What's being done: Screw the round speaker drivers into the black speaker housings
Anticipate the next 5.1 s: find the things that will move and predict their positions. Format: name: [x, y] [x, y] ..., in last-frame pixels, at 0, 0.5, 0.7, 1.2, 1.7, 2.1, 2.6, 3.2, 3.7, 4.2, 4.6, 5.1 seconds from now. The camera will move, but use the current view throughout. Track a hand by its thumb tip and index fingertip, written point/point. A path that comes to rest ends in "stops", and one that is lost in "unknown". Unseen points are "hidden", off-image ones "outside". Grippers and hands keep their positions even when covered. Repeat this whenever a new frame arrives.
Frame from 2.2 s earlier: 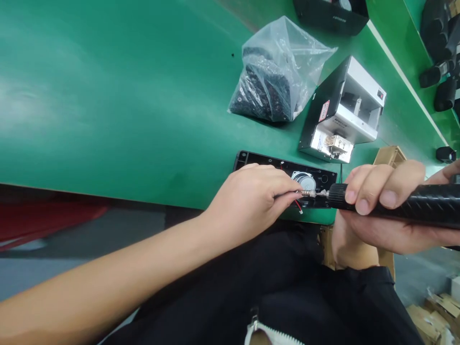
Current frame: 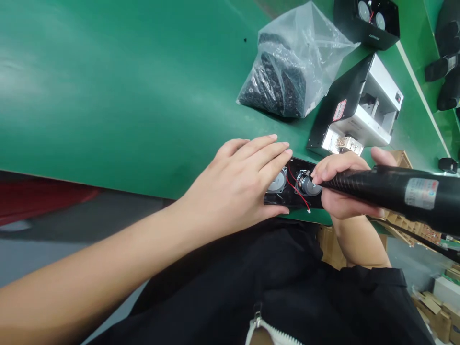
black electric screwdriver: [399, 191] [389, 209] [384, 219] [404, 180] [398, 164] [399, 156] [387, 150] [377, 155] [383, 151] [389, 151] [393, 146] [395, 146]

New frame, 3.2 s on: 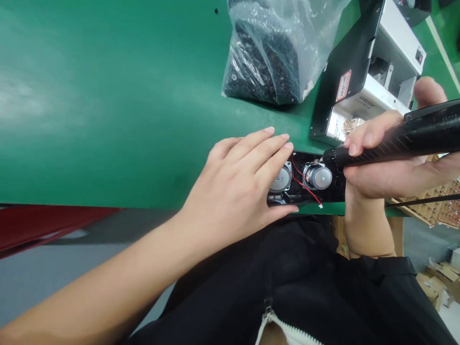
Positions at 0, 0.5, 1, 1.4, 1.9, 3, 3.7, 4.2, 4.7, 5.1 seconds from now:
black electric screwdriver: [402, 139] [406, 131] [415, 131] [421, 124] [425, 124] [441, 185] [426, 193] [417, 198] outside outside
black speaker housing with two drivers: [295, 176] [295, 176] [296, 177] [295, 177] [295, 177] [290, 173] [296, 181] [297, 171] [304, 175] [304, 175]
left hand: [287, 199]/[299, 149] [286, 199]/[293, 149] [286, 199]/[293, 148] [287, 200]/[292, 148] [287, 198]/[292, 150] [291, 161]/[283, 164] [299, 164]/[288, 170] [295, 159]/[296, 166] [315, 204]/[314, 202] [315, 214]/[317, 214]
right hand: outside/[420, 83] outside/[398, 101] outside/[411, 86] outside/[405, 96] outside/[409, 95] outside/[440, 163] unknown

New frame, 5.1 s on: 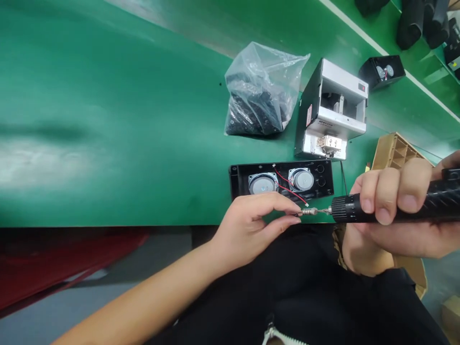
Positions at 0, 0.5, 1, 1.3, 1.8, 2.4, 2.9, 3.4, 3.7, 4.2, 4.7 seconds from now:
black electric screwdriver: [410, 204] [425, 197] [445, 208] [453, 201] [380, 151] [356, 149] [347, 182] [339, 159] [335, 147] [428, 138] [408, 114]
black speaker housing with two drivers: [282, 183] [282, 183] [282, 183] [282, 183] [280, 185] [278, 185] [278, 184] [279, 184] [279, 186] [292, 188] [293, 187]
left hand: [297, 216]/[298, 216] [296, 215]/[296, 219] [293, 213]/[295, 215] [292, 203]/[299, 183] [289, 207]/[304, 195] [293, 206]/[305, 195] [297, 205]/[305, 193] [296, 202]/[304, 189] [293, 202]/[302, 194] [300, 209]/[304, 208] [276, 198]/[285, 199]
right hand: outside outside/[457, 157] outside/[451, 173] outside [432, 186]/[361, 123] [393, 166]/[342, 122] [354, 207]/[307, 166] [341, 198]/[302, 143] [337, 173]/[316, 130] outside/[444, 100] [411, 128]/[383, 79]

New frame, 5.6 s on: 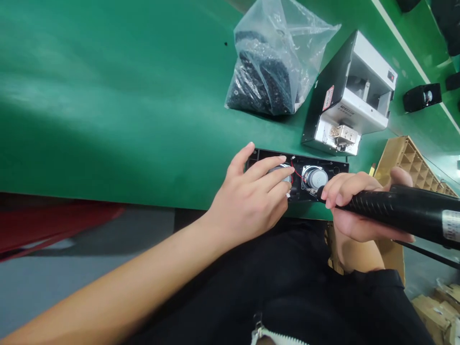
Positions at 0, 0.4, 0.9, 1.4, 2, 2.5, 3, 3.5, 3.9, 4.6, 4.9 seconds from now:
black electric screwdriver: [402, 210] [395, 204] [394, 226] [382, 266] [379, 268] [393, 228] [427, 188] [419, 188] [416, 188] [416, 191] outside
left hand: [281, 190]/[287, 190] [281, 190]/[288, 193] [281, 192]/[290, 191] [281, 190]/[288, 190] [275, 190]/[279, 193] [273, 179]/[281, 186] [270, 184]/[283, 177] [269, 178]/[283, 173] [272, 177]/[282, 171] [272, 178]/[282, 173] [272, 177]/[284, 177]
right hand: [384, 255]/[402, 170] [404, 256]/[395, 169] [391, 268]/[386, 190] [340, 258]/[367, 242] [358, 287]/[360, 235] [388, 253]/[376, 179] [439, 204]/[415, 165] [427, 204]/[405, 168] [425, 204]/[406, 168] outside/[430, 160] outside

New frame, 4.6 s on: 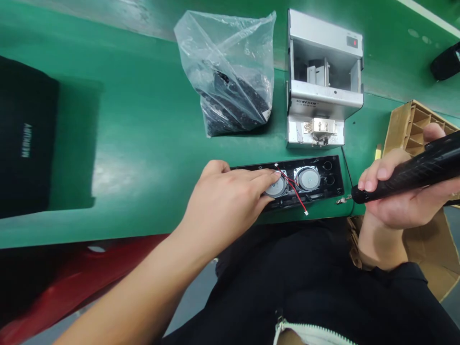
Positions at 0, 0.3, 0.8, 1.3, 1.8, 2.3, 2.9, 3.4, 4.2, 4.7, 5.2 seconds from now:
black electric screwdriver: [413, 172] [451, 111] [442, 54] [419, 50] [365, 97] [338, 107] [360, 110] [344, 121] [349, 120] [334, 139] [320, 144]
left hand: [265, 187]/[275, 180] [264, 187]/[278, 184] [263, 183]/[275, 188] [263, 183]/[274, 187] [264, 183]/[276, 187] [266, 184]/[276, 187] [265, 185]/[278, 187] [264, 185]/[278, 187] [265, 184]/[281, 182] [266, 189]/[274, 190] [265, 189]/[279, 182]

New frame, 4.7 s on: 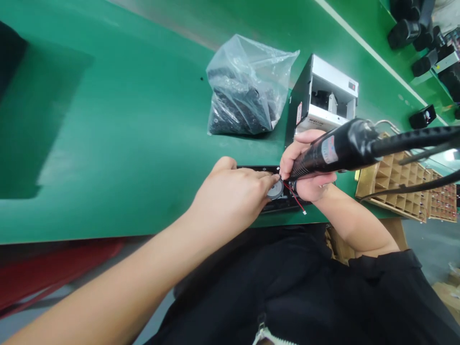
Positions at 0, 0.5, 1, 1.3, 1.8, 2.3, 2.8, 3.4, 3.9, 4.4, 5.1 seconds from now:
black electric screwdriver: [332, 153] [325, 156] [410, 120] [401, 118] [366, 199] [362, 196] [364, 212] [349, 190] [339, 188] [348, 201] [385, 192]
left hand: [262, 192]/[268, 193] [260, 192]/[273, 187] [264, 191]/[276, 183] [261, 192]/[274, 183] [264, 192]/[270, 190] [274, 201]/[285, 192] [282, 209]/[282, 218] [266, 189]/[271, 192] [265, 190]/[268, 196] [267, 192]/[269, 197] [264, 208]/[248, 161]
right hand: [310, 180]/[274, 140] [306, 185]/[288, 143] [429, 131]/[391, 102] [406, 129]/[379, 86] [426, 214]/[381, 163] [439, 201]/[396, 159] [446, 214]/[396, 174] [380, 218]/[340, 169] [365, 211]/[336, 158] [342, 232]/[302, 189] [396, 223]/[389, 160]

